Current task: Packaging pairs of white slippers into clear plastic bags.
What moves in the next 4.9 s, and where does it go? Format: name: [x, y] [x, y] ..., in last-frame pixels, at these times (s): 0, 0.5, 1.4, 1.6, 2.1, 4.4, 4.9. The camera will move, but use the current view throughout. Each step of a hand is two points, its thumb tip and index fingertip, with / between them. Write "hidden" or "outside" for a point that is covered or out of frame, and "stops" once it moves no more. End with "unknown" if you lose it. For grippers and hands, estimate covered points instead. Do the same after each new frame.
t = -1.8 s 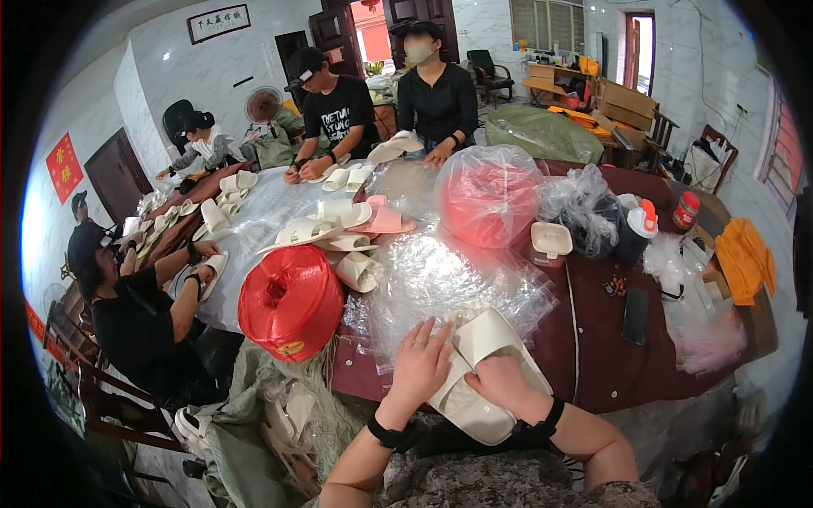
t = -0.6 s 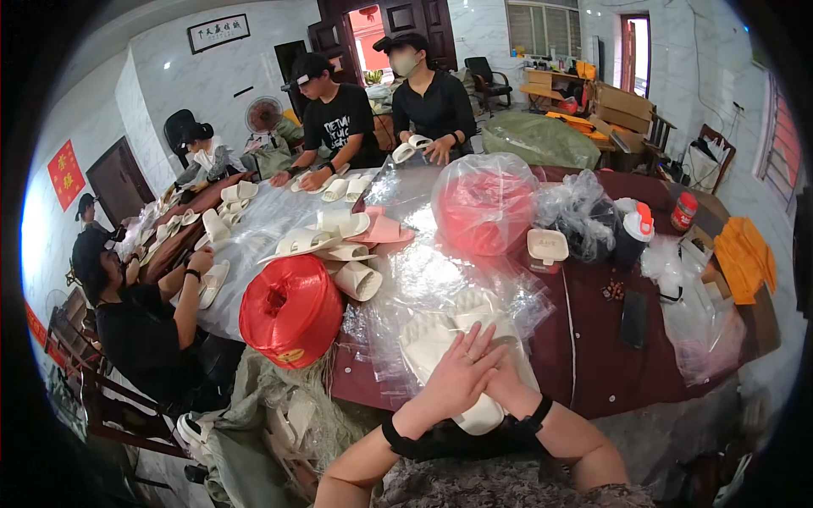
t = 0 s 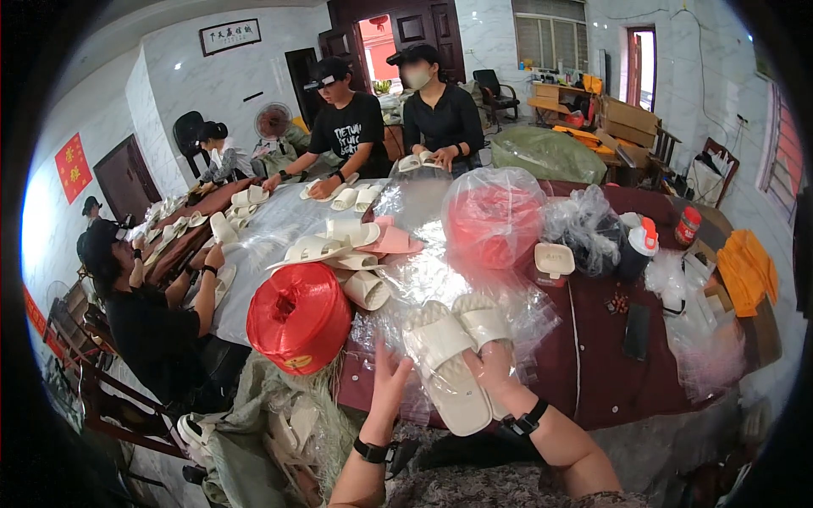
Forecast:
pair of white slippers: [462, 358] [465, 347] [447, 342] stops
left hand: [416, 362]/[393, 340] [439, 389]/[485, 406] [425, 406]/[433, 406] [413, 408]/[421, 403] [410, 399]/[388, 378] [398, 417]/[394, 401] [402, 414]/[399, 400]
right hand: [464, 350]/[476, 353] [466, 333]/[482, 346] [524, 385]/[517, 380] [528, 358]/[528, 348] [510, 369]/[514, 355] unknown

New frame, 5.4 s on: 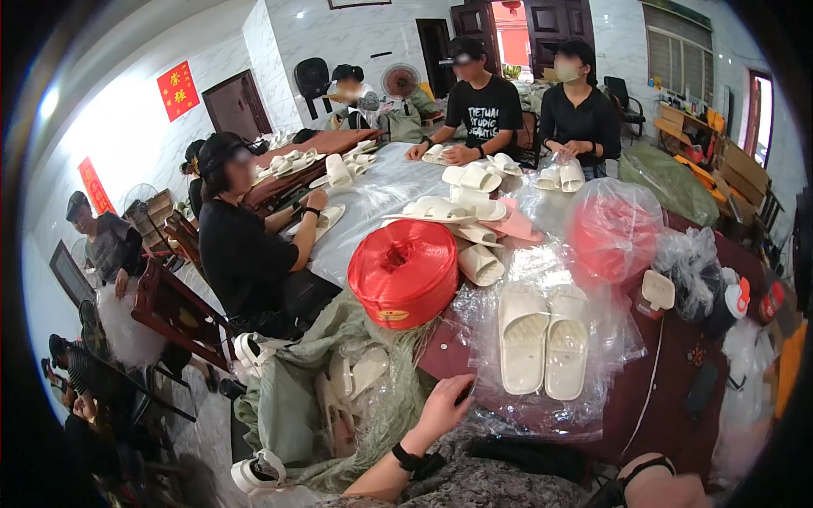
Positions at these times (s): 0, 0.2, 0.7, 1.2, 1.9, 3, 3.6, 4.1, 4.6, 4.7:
stack of clear plastic bags: [127, 328] [127, 328] [127, 328] [127, 328] [127, 328] [376, 358] [553, 333] [540, 343] [539, 336] [544, 335]
left hand: [472, 399]/[473, 377] [479, 408]/[471, 372] [476, 407]/[480, 385] [473, 395]/[474, 381] [491, 378]/[472, 351] [409, 413]/[361, 369] [564, 332]/[543, 288] [566, 340]/[546, 301] [432, 309]/[430, 298] [421, 315]/[425, 310]

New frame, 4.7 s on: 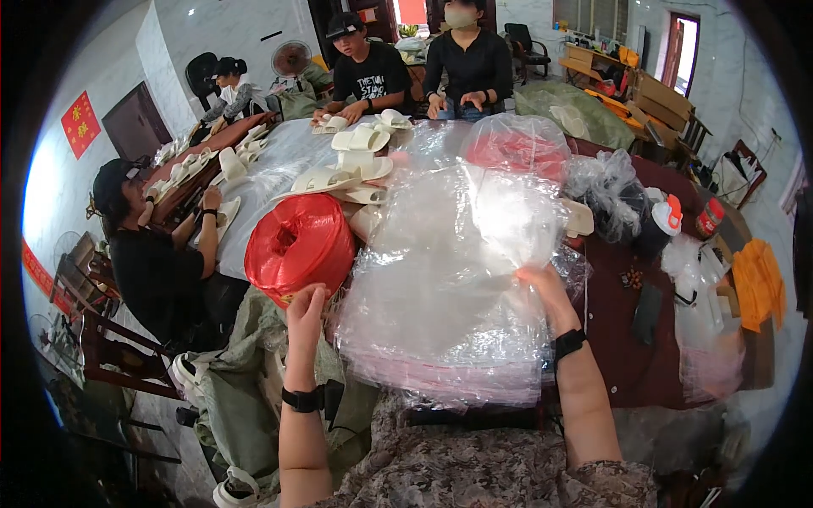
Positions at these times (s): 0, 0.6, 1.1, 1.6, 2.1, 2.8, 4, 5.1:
pair of white slippers: hidden hidden [432, 305] [428, 317] [285, 399] [301, 352] hidden hidden
clear plastic bag: hidden hidden [423, 307] [417, 320] [279, 401] [301, 352] hidden hidden
stack of clear plastic bags: [451, 286] [503, 281] [511, 275] [503, 282] [478, 289] [491, 280] [432, 264] [664, 271]
left hand: [320, 290]/[324, 285] [423, 299]/[403, 286] [419, 316]/[416, 319] [398, 328]/[399, 328] [226, 407]/[224, 407] [310, 387]/[287, 366] [296, 203]/[293, 186] [444, 305]/[437, 303]
right hand: [519, 273]/[518, 259] [576, 284]/[562, 280] [575, 287]/[565, 287] [572, 289]/[562, 285] [569, 282]/[547, 288] [567, 292]/[562, 288] [505, 258]/[502, 243] [551, 299]/[545, 300]

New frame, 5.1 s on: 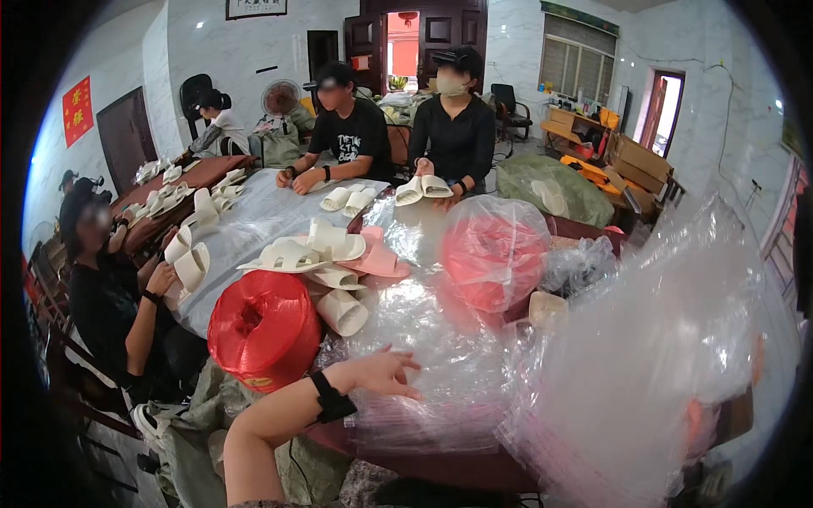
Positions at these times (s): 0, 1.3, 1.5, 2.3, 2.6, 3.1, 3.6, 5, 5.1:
stack of clear plastic bags: [642, 368] [401, 362] [401, 355] [406, 360] [414, 360] [420, 357] [414, 362] [426, 358] [422, 367]
left hand: [413, 402]/[406, 395] [388, 425]/[394, 412] [381, 440]/[388, 427] [408, 334]/[409, 335] [455, 325]/[450, 309] [448, 327]/[436, 300] [456, 342]/[453, 308] [459, 384]/[457, 339] [429, 418]/[424, 369]
right hand: [524, 399]/[517, 399] [468, 340]/[465, 327] [467, 334]/[461, 317] [460, 342]/[457, 321] [458, 341]/[459, 316] [493, 288]/[491, 277] [507, 256]/[508, 252] [489, 297]/[499, 274] [466, 384]/[465, 335]

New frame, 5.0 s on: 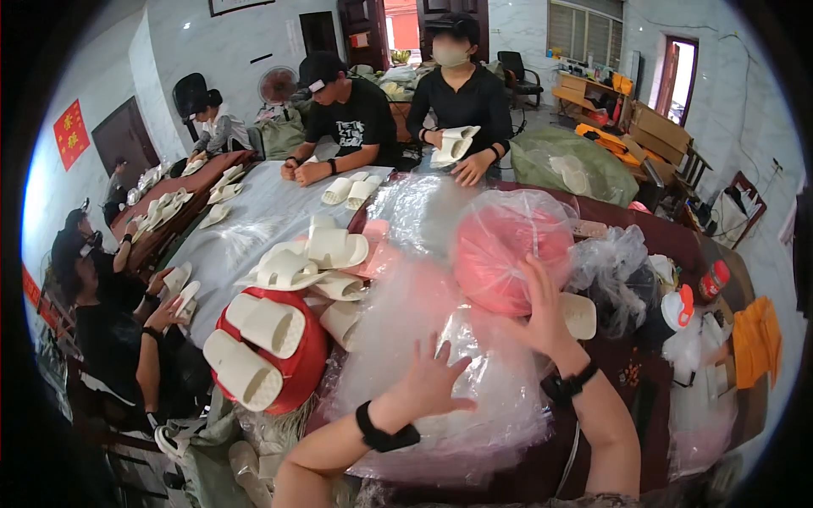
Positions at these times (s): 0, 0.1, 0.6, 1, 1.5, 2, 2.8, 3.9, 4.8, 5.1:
stack of clear plastic bags: [438, 375] [435, 382] [435, 382] [435, 382] [435, 382] [435, 382] [435, 382] [435, 382] [435, 382] [435, 408]
pair of white slippers: [253, 347] [253, 347] [253, 347] [261, 334] [277, 341] [445, 382] [456, 367] [568, 476] [499, 499] [565, 476]
left hand: [475, 401]/[472, 351] [443, 437]/[436, 385] [382, 413]/[365, 373] [264, 338]/[240, 307] [223, 362]/[250, 354] [470, 383]/[471, 371] [421, 415]/[401, 387] [450, 459]/[453, 440] [421, 453]/[434, 446] [376, 485]/[386, 453]
right hand: [507, 308]/[518, 280] [480, 410]/[479, 358] [501, 454]/[514, 415] [458, 486]/[465, 458] [435, 475]/[434, 438] [427, 485]/[432, 443] [442, 373]/[464, 376] [570, 478]/[559, 473] outside/[512, 507] [566, 488]/[560, 482]

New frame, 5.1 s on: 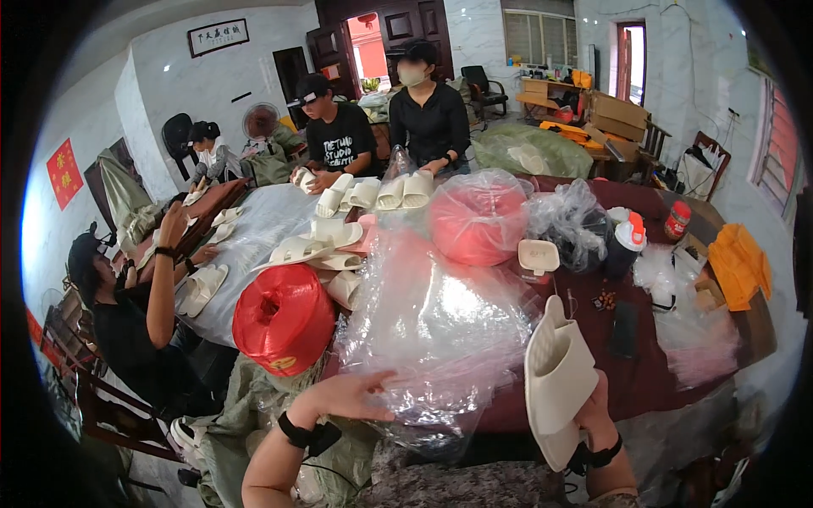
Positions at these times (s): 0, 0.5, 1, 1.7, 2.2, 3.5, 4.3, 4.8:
pair of white slippers: [559, 378] [580, 372] [540, 379] [495, 356] [536, 351] [480, 414] [482, 353] [443, 298]
clear plastic bag: hidden hidden hidden hidden hidden [441, 331] [461, 334] [448, 323]
left hand: [388, 412]/[394, 385] [413, 370]/[415, 347] [432, 328]/[438, 303] [439, 327]/[444, 295] [461, 384]/[459, 344] [426, 336]/[442, 341] [471, 379]/[495, 355] [465, 400]/[494, 381]
right hand: [560, 382]/[553, 377] [581, 368]/[574, 357] [556, 379]/[545, 375] [498, 356]/[509, 361] [539, 349]/[547, 355] [485, 431]/[486, 412] [480, 363]/[489, 356] [435, 296]/[447, 300]

